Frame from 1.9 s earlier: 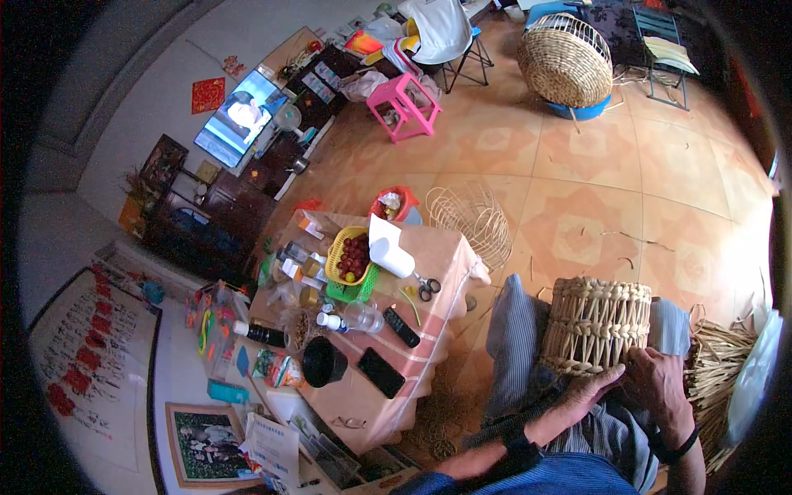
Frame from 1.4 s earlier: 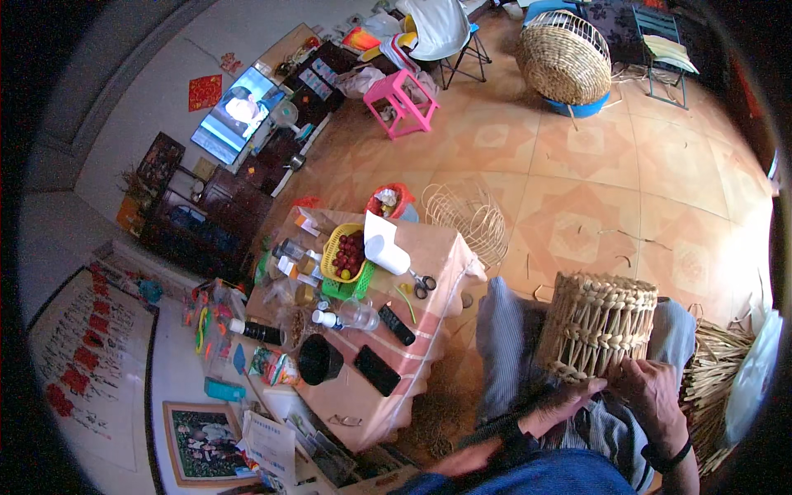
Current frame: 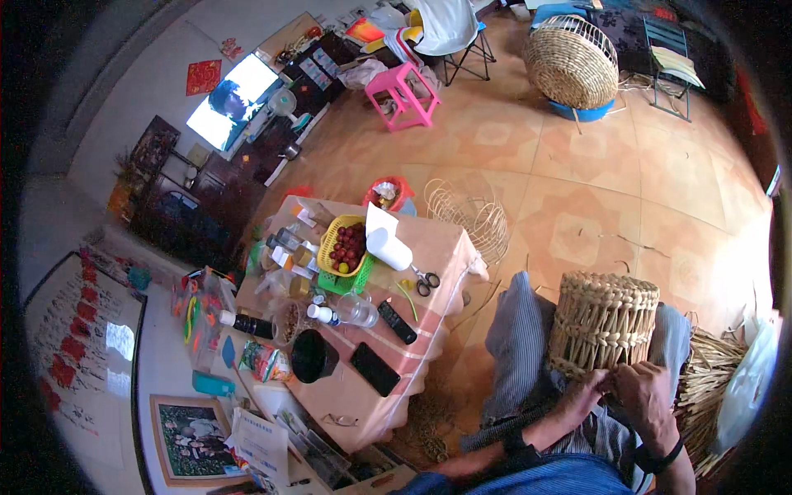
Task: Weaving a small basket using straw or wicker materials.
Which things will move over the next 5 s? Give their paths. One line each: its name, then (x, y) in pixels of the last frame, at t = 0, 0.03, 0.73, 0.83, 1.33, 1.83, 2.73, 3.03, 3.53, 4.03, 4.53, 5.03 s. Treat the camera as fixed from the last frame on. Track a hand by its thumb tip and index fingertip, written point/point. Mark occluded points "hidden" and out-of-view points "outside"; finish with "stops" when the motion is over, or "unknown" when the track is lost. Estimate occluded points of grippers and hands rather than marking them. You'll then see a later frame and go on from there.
left hand: (609, 387)/(615, 379) (609, 390)/(614, 380) (601, 378)/(607, 370) (600, 381)/(604, 372) (597, 373)/(598, 377) (597, 373)/(596, 377) (580, 365)/(597, 369) (571, 363)/(588, 358) (569, 363)/(589, 368) (578, 374)/(587, 357) (583, 387)/(585, 376) (606, 385)/(602, 371)
right hand: (619, 387)/(623, 377) (616, 388)/(624, 381) (626, 394)/(628, 385) (623, 389)/(622, 381) (633, 431)/(643, 421) (664, 383)/(672, 386) (596, 402)/(593, 396) (620, 396)/(614, 389) (594, 397)/(584, 393) (618, 382)/(626, 376) (614, 390)/(620, 384) (618, 380)/(626, 375)

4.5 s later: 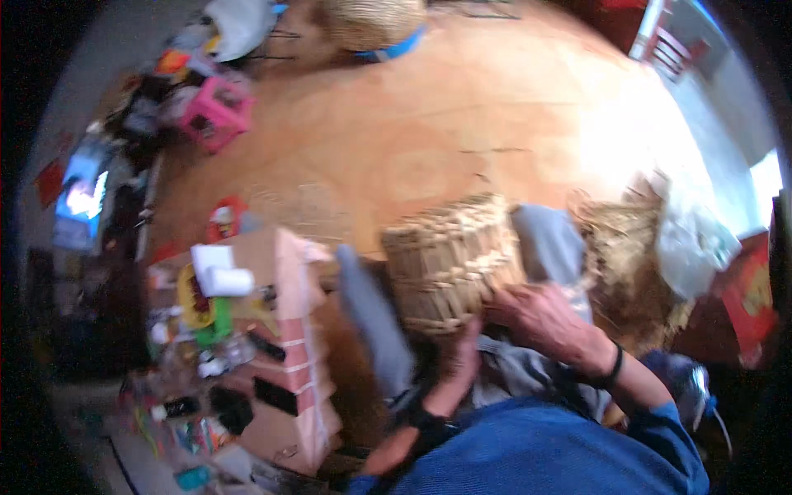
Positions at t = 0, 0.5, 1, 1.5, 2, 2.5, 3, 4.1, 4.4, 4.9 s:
left hand: (475, 322)/(474, 309) (498, 312)/(488, 300) (490, 323)/(495, 300) (509, 316)/(511, 295) (496, 328)/(498, 315) (469, 315)/(467, 294) (482, 317)/(466, 283) (466, 342)/(463, 311) (455, 330)/(452, 302) (451, 317)/(440, 297)
right hand: (503, 321)/(506, 312) (502, 308)/(508, 300) (498, 306)/(502, 296) (515, 305)/(510, 295) (501, 312)/(506, 306) (504, 306)/(507, 295) (482, 310)/(494, 301) (509, 311)/(509, 303) (592, 266)/(587, 271) (583, 284)/(576, 293)

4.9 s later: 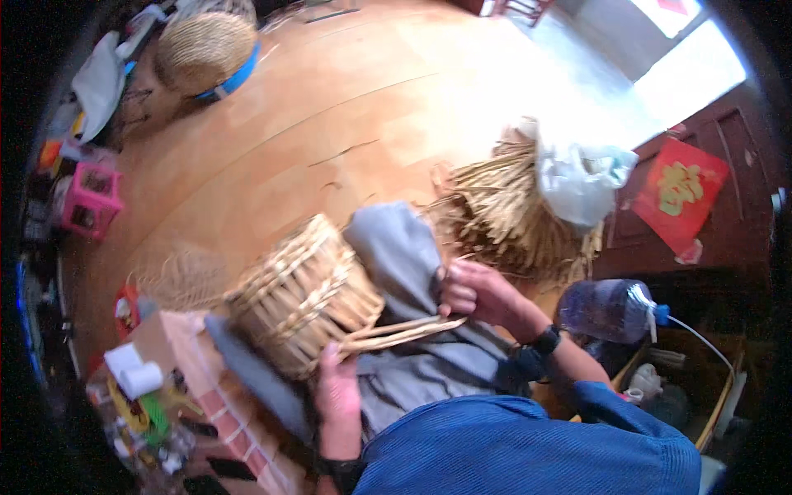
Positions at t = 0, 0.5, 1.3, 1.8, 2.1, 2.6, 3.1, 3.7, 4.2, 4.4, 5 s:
small woven straw basket: (304, 297) (298, 298) (289, 313) (297, 304) (294, 304) (301, 298) (300, 295) (303, 298) (307, 294) stops
single straw strand: hidden hidden hidden hidden (553, 164) (429, 270) (369, 322) hidden hidden hidden hidden
left hand: (329, 347)/(316, 328) (314, 359)/(304, 335) (295, 378)/(290, 357) (310, 368)/(297, 345) (303, 362)/(311, 345) (336, 359)/(308, 329) (344, 346)/(337, 324) (358, 333)/(353, 315) (359, 327)/(352, 310) (360, 330)/(358, 311) (353, 319)/(363, 309)
right hand: (453, 267)/(447, 279) (480, 273)/(484, 281) (441, 279)/(440, 277) (546, 147)/(532, 154) (570, 152)/(554, 150) (437, 281)/(430, 270) (370, 339)/(375, 322) (362, 323)/(367, 317) (368, 316)/(372, 315) (369, 318)/(375, 315) (391, 325)/(400, 303)

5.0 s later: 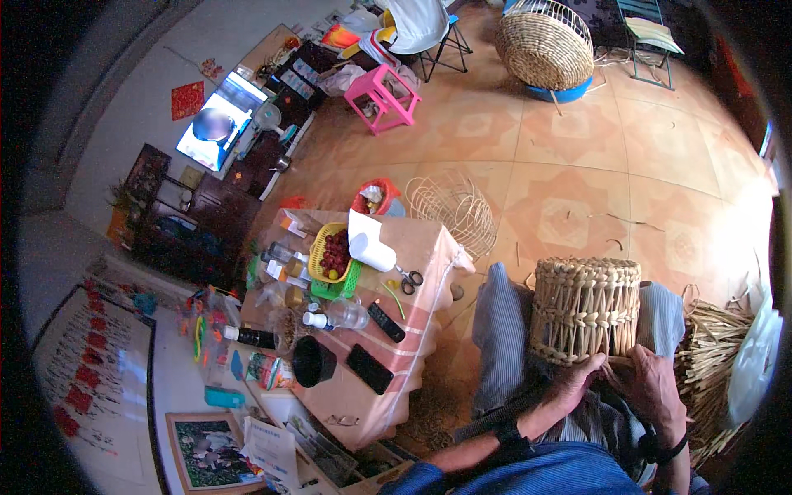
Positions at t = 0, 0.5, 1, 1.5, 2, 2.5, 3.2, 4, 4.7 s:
left hand: (596, 352)/(603, 351) (585, 365)/(590, 365) (578, 346)/(588, 336) (590, 359)/(595, 347) (600, 354)/(594, 333) (605, 354)/(606, 337) (598, 365)/(604, 353) stops
right hand: (617, 375)/(635, 365) (624, 374)/(628, 358) (596, 393)/(608, 380) (596, 386)/(595, 370) (614, 358)/(622, 345) (614, 354)/(620, 341) (615, 352)/(615, 339) (612, 358)/(619, 345) (613, 362)/(622, 352)

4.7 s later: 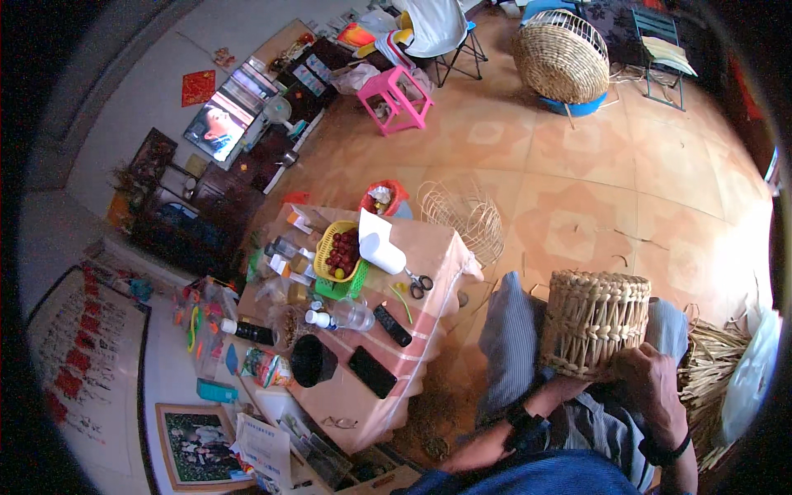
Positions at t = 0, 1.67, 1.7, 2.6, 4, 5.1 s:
left hand: (600, 377)/(603, 361) (578, 382)/(584, 358) (575, 384)/(581, 360) (551, 379)/(569, 364) (572, 376)/(583, 344) (588, 367)/(591, 334)
right hand: (620, 375)/(629, 365) (634, 371)/(636, 369) (635, 377)/(637, 375) (626, 385)/(626, 380) (627, 383)/(631, 374) (617, 370)/(619, 361)

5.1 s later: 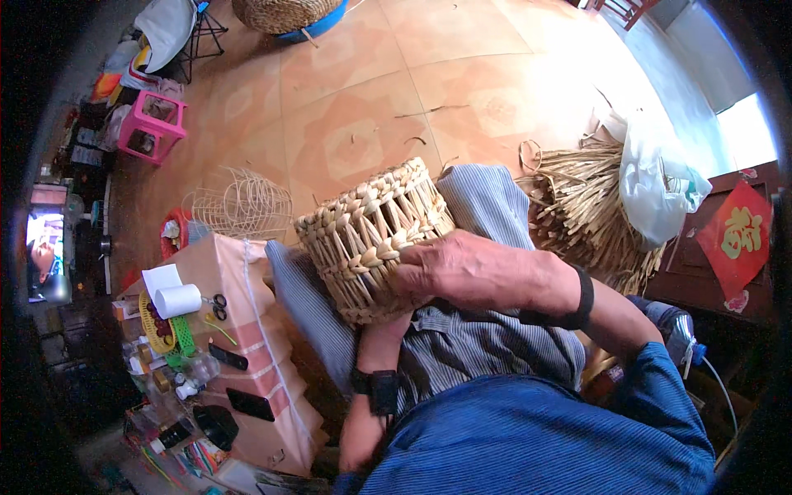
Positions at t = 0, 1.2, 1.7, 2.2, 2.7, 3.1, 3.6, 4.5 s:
left hand: (425, 275)/(405, 243) (434, 285)/(414, 249) (429, 289)/(406, 251) (423, 281)/(398, 246) (405, 287)/(398, 258) (391, 311)/(395, 287) (396, 307)/(392, 284) (389, 302)/(388, 280)
right hand: (427, 290)/(422, 279) (438, 289)/(443, 271) (434, 286)/(438, 273) (442, 284)/(441, 274) (446, 298)/(440, 282) (463, 348)/(458, 336) (460, 331)/(446, 320) (439, 285)/(430, 270)

